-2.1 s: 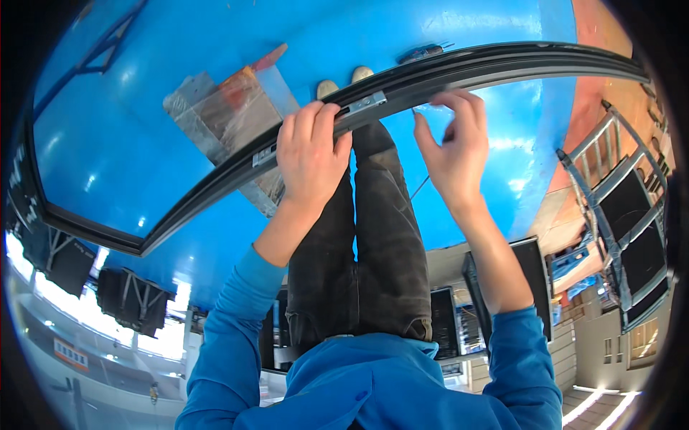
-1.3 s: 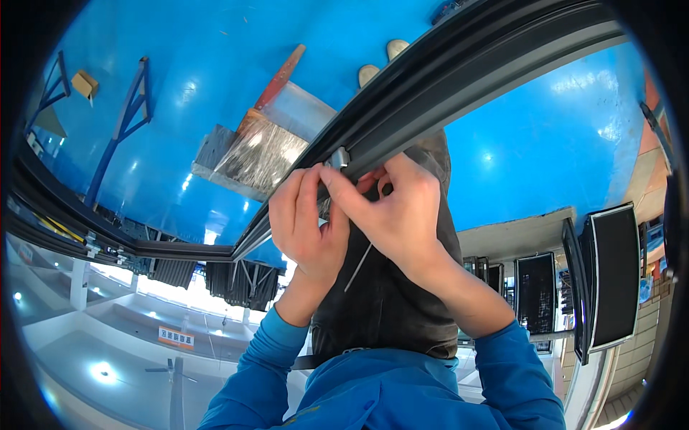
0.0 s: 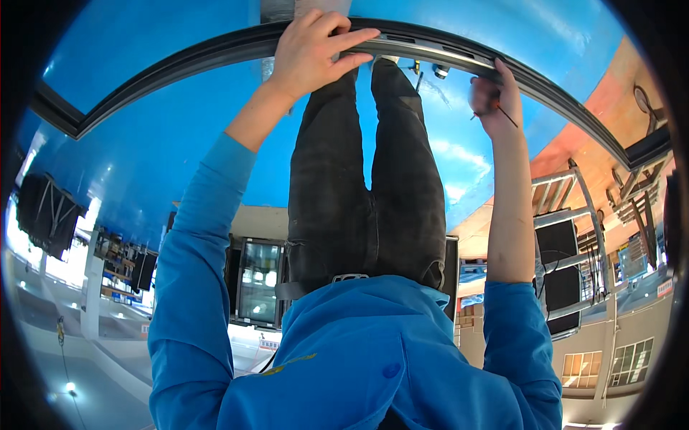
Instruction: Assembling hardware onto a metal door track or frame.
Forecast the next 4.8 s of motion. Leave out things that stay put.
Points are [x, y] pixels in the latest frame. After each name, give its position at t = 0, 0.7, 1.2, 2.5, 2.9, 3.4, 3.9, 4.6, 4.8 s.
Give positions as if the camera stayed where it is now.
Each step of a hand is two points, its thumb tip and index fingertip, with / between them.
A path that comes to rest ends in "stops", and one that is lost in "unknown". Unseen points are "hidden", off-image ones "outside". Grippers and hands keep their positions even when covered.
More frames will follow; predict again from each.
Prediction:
black and orange T-handle hex key: [490, 101] [488, 85] [486, 89] [483, 85] [486, 83] [484, 88] [476, 85] [531, 139] [524, 132]
silver slotted lock plate: [431, 46] [430, 37] [429, 40] [422, 38] [423, 37] [429, 43] [421, 42] [411, 42] [411, 43]
left hand: [367, 48]/[376, 30] [360, 41]/[372, 21] [357, 40]/[368, 21] [354, 30]/[359, 23] [361, 43]/[370, 30] [366, 47]/[371, 29] [418, 56]/[429, 37] [450, 64]/[471, 50] [448, 63]/[471, 52]
right hand: [500, 65]/[483, 75] [490, 51]/[474, 63] [489, 53]/[477, 68] [484, 51]/[478, 67] [485, 51]/[478, 64] [485, 52]/[476, 70] [478, 47]/[466, 65] [528, 131]/[527, 120] [515, 129]/[520, 119]

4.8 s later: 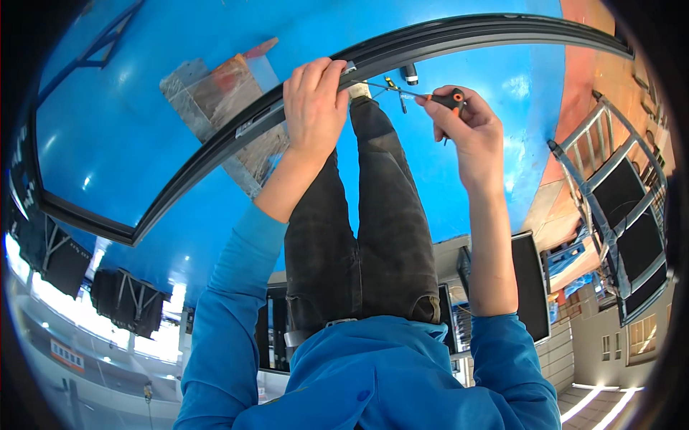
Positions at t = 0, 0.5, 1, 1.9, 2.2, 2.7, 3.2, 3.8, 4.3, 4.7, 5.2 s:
black and orange T-handle hex key: [448, 102] [419, 114] [406, 111] [381, 78] [374, 69] [367, 119] [349, 103] [339, 103] [361, 109] [348, 121] [315, 140]
left hand: [343, 88]/[346, 65] [331, 88]/[338, 66] [341, 84]/[346, 63] [352, 80]/[353, 71] [350, 89]/[352, 79] [348, 75]/[352, 64] [338, 96]/[343, 69] [335, 92]/[342, 67] [340, 95]/[345, 67] [332, 102]/[339, 73] [312, 114]/[317, 82]
right hand: [432, 108]/[434, 91] [399, 117]/[407, 99] [395, 113]/[397, 98] [383, 84]/[399, 78] [366, 93]/[377, 95] [363, 101]/[375, 93] [332, 119]/[350, 93] [342, 115]/[349, 66] [344, 141]/[358, 79] [336, 148]/[338, 89] [312, 151]/[296, 108]

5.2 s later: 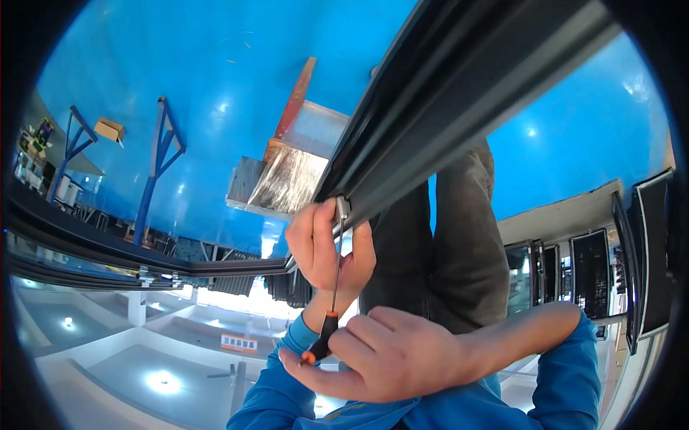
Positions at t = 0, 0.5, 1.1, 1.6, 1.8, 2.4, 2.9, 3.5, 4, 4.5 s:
black and orange T-handle hex key: [323, 340] [328, 348] [336, 338] [337, 337] [343, 341] stops
black rubber seal strip: [334, 177] [334, 177] [334, 177] [334, 177] [334, 177] [357, 137] [351, 141] [352, 135] [356, 128] [359, 130]
left hand: [357, 217]/[334, 197] [361, 224]/[336, 205] [378, 183]/[353, 161] [385, 171]/[360, 151] [376, 176]/[355, 162] [381, 175]/[357, 159] [360, 187]/[344, 167] [353, 147]/[353, 139] [339, 145]/[337, 142] [377, 123]/[363, 119]
right hand: [326, 344]/[286, 346] [326, 350]/[286, 344] [367, 306]/[357, 288] [352, 292]/[371, 255] [380, 201]/[374, 180] [383, 116]/[371, 116] [382, 124]/[378, 124] [359, 138]/[369, 134] [370, 98]/[374, 94] [354, 143]/[366, 127]

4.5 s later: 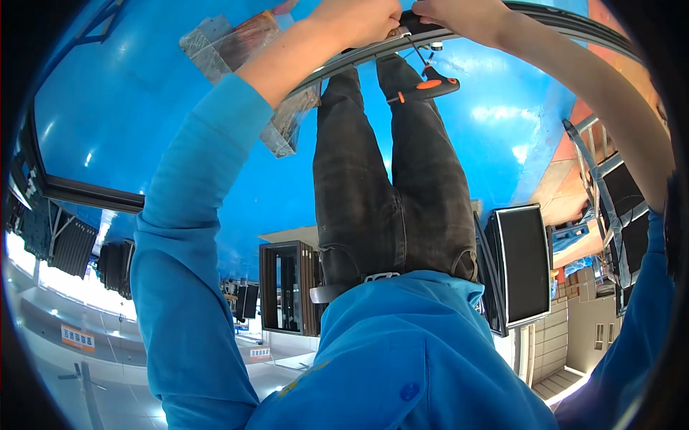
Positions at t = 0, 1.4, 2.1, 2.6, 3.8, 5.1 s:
black rubber seal strip: [407, 18] [407, 13] [368, 3] [395, 25] [291, 70] [296, 67]
left hand: [401, 28]/[385, 25] [403, 23]/[380, 14] [398, 19]/[377, 12] [373, 33]/[373, 30] [283, 90]/[281, 87] [290, 62]/[294, 63]
right hand: [425, 15]/[426, 16] [415, 11]/[417, 10] [389, 16]/[394, 12] [407, 25]/[407, 14] [322, 64]/[319, 59] [311, 58]/[317, 55]

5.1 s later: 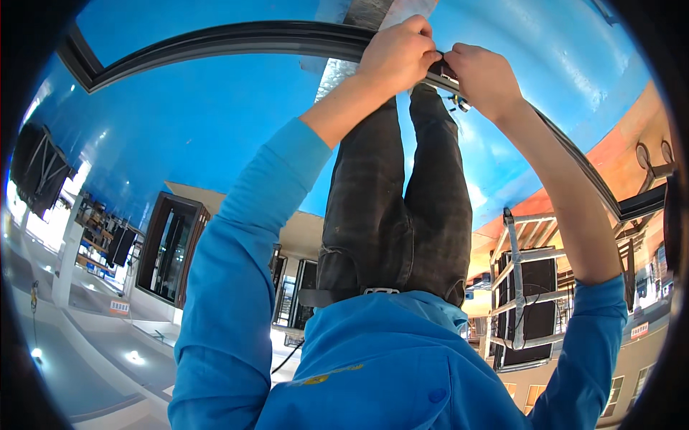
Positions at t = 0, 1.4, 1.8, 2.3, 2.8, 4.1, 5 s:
black rubber seal strip: [439, 63] [437, 50] [432, 45] [440, 54] [453, 52] [444, 58] [434, 58]
left hand: [434, 54]/[433, 56] [424, 46]/[417, 44] [425, 45]/[417, 41] [426, 54]/[419, 50] [429, 54]/[422, 53] [425, 42]/[424, 38] [416, 56]/[419, 54]
right hand: [455, 69]/[459, 72] [454, 50]/[461, 52] [444, 64]/[451, 65] [444, 59]/[453, 61] [458, 58]/[470, 62] [450, 60]/[453, 61] [451, 61]/[452, 63]

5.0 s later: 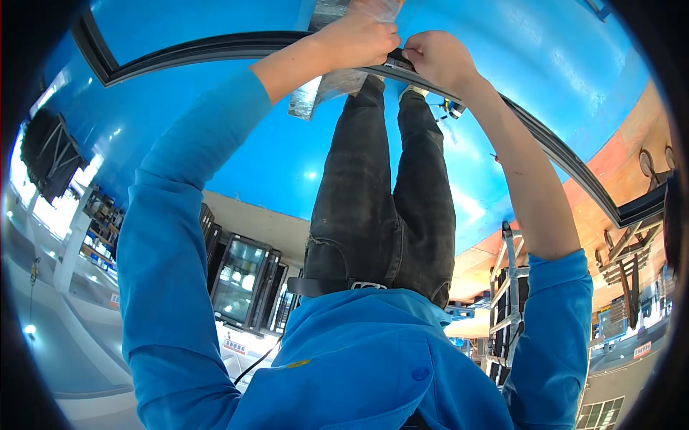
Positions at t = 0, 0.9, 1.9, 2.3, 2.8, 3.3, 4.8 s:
black rubber seal strip: [398, 55] [412, 57] [414, 56] [403, 53] [400, 56] [399, 56] [405, 53]
left hand: [381, 55]/[384, 52] [396, 51]/[390, 48] [389, 41]/[385, 37] [386, 49]/[383, 41] [386, 49]/[389, 41] [379, 50]/[383, 47] [396, 50]/[390, 43]
right hand: [413, 56]/[416, 58] [432, 68]/[437, 67] [440, 65]/[445, 67] [418, 58]/[428, 61] [412, 56]/[413, 56] [410, 56]/[417, 59] [415, 61]/[435, 52]

